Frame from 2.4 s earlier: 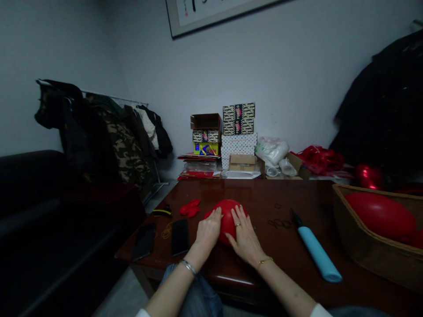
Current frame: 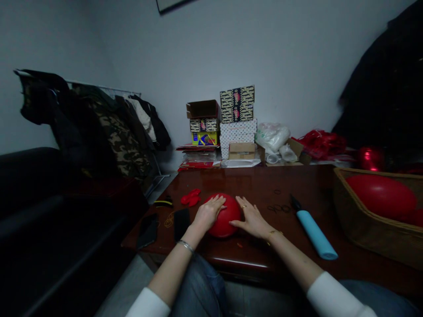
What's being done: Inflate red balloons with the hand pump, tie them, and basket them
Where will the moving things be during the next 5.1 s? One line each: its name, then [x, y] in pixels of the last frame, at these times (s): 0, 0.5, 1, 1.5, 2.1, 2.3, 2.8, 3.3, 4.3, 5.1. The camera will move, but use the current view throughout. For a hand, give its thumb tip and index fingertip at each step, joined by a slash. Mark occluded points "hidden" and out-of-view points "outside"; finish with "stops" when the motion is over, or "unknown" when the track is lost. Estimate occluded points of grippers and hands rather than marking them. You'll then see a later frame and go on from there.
left hand: [223, 209]/[227, 200] [224, 208]/[226, 201] [223, 209]/[226, 202] [225, 209]/[229, 203] [229, 210]/[232, 203] [229, 210]/[232, 203] [225, 211]/[230, 205] [226, 210]/[232, 204] [226, 209]/[231, 202] [217, 210]/[216, 193]
right hand: [232, 223]/[236, 198] [253, 238]/[248, 233] [251, 234]/[248, 237] [256, 226]/[252, 228] [251, 213]/[247, 213] [242, 209]/[237, 209] [236, 209]/[231, 208] [239, 216]/[238, 223] [232, 208]/[235, 194] [221, 210]/[216, 196]

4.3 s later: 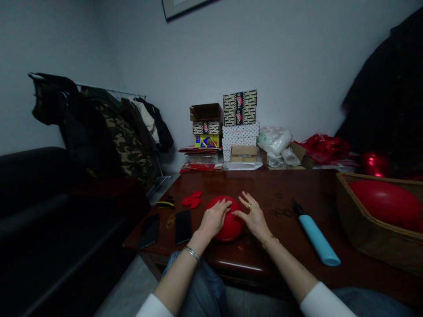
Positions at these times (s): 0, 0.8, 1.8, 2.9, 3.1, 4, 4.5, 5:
left hand: [228, 211]/[233, 204] [219, 212]/[218, 195] [221, 218]/[228, 213] [219, 216]/[208, 217] [215, 208]/[207, 213] [209, 203]/[220, 204] [228, 221]/[227, 203] [224, 208]/[226, 209]
right hand: [234, 210]/[237, 197] [223, 212]/[218, 198] [226, 213]/[221, 216] [225, 215]/[223, 215] [225, 215]/[223, 215] [227, 209]/[224, 208] [227, 212]/[221, 208] [227, 213]/[222, 207]

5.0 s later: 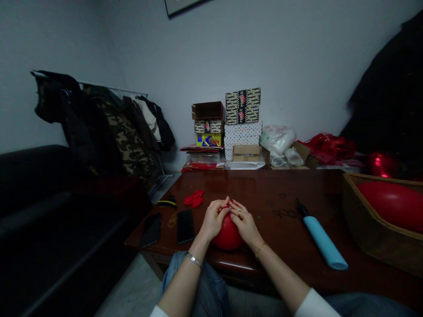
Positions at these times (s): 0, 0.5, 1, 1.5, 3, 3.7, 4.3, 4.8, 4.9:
inflated red balloon: [227, 226] [230, 226] [230, 227] [231, 228] [232, 226] [232, 225] [238, 219] stops
left hand: [227, 208]/[229, 209] [232, 216]/[233, 217] [227, 209]/[229, 210] [232, 211]/[231, 211] [228, 208]/[227, 209] [223, 214]/[228, 209] [221, 215]/[224, 212] [222, 218]/[227, 210] [222, 219]/[228, 211]
right hand: [230, 213]/[224, 207] [232, 210]/[224, 206] [238, 208]/[234, 212] [238, 211]/[240, 218] [224, 211]/[222, 213] [226, 213]/[225, 214] stops

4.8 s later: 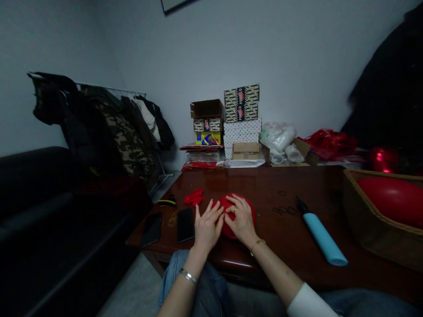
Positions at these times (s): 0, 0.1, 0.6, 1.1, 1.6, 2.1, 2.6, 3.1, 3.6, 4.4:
left hand: [221, 217]/[226, 209] [221, 217]/[226, 210] [223, 218]/[227, 213] [221, 212]/[223, 208] [222, 214]/[226, 208] [218, 211]/[222, 210] [218, 211]/[221, 210] [218, 210]/[220, 207] [229, 217]/[231, 204] [223, 206]/[229, 198]

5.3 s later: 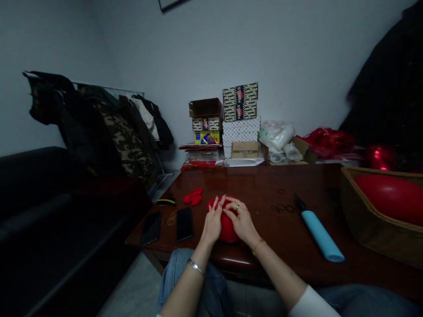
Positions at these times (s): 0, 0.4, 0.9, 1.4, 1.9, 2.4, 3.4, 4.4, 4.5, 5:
inflated red balloon: [229, 219] [228, 218] [229, 217] [234, 212] [241, 206] [254, 201] [303, 184] outside outside outside
left hand: [220, 206]/[225, 196] [218, 205]/[224, 196] [235, 229]/[224, 197] [239, 229]/[228, 195] [244, 228]/[239, 193] [257, 223]/[254, 190] unknown
right hand: [226, 210]/[225, 213] [227, 216]/[233, 198] [233, 241]/[239, 198] [236, 235]/[244, 196] [248, 223]/[254, 193] [262, 218]/[270, 190] [314, 204]/[339, 176] outside outside outside

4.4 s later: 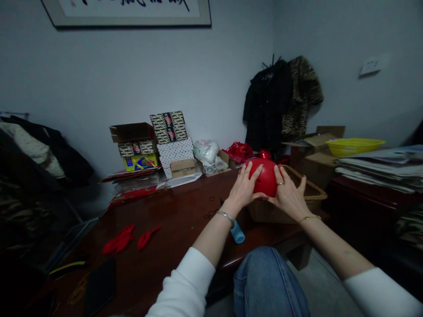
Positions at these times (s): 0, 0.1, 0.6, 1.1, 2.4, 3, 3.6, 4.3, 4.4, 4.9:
left hand: [265, 196]/[262, 166] [268, 196]/[265, 167] [268, 193]/[261, 168] [264, 195]/[258, 174] [263, 195]/[255, 175] [256, 194]/[249, 177] unknown
right hand: [266, 190]/[279, 167] [268, 190]/[281, 168] [268, 191]/[276, 169] [267, 198]/[270, 176] [267, 186]/[266, 175] [264, 188]/[266, 174] [257, 190]/[264, 178] [215, 202]/[219, 186] [206, 207]/[209, 192] [192, 222]/[193, 208]

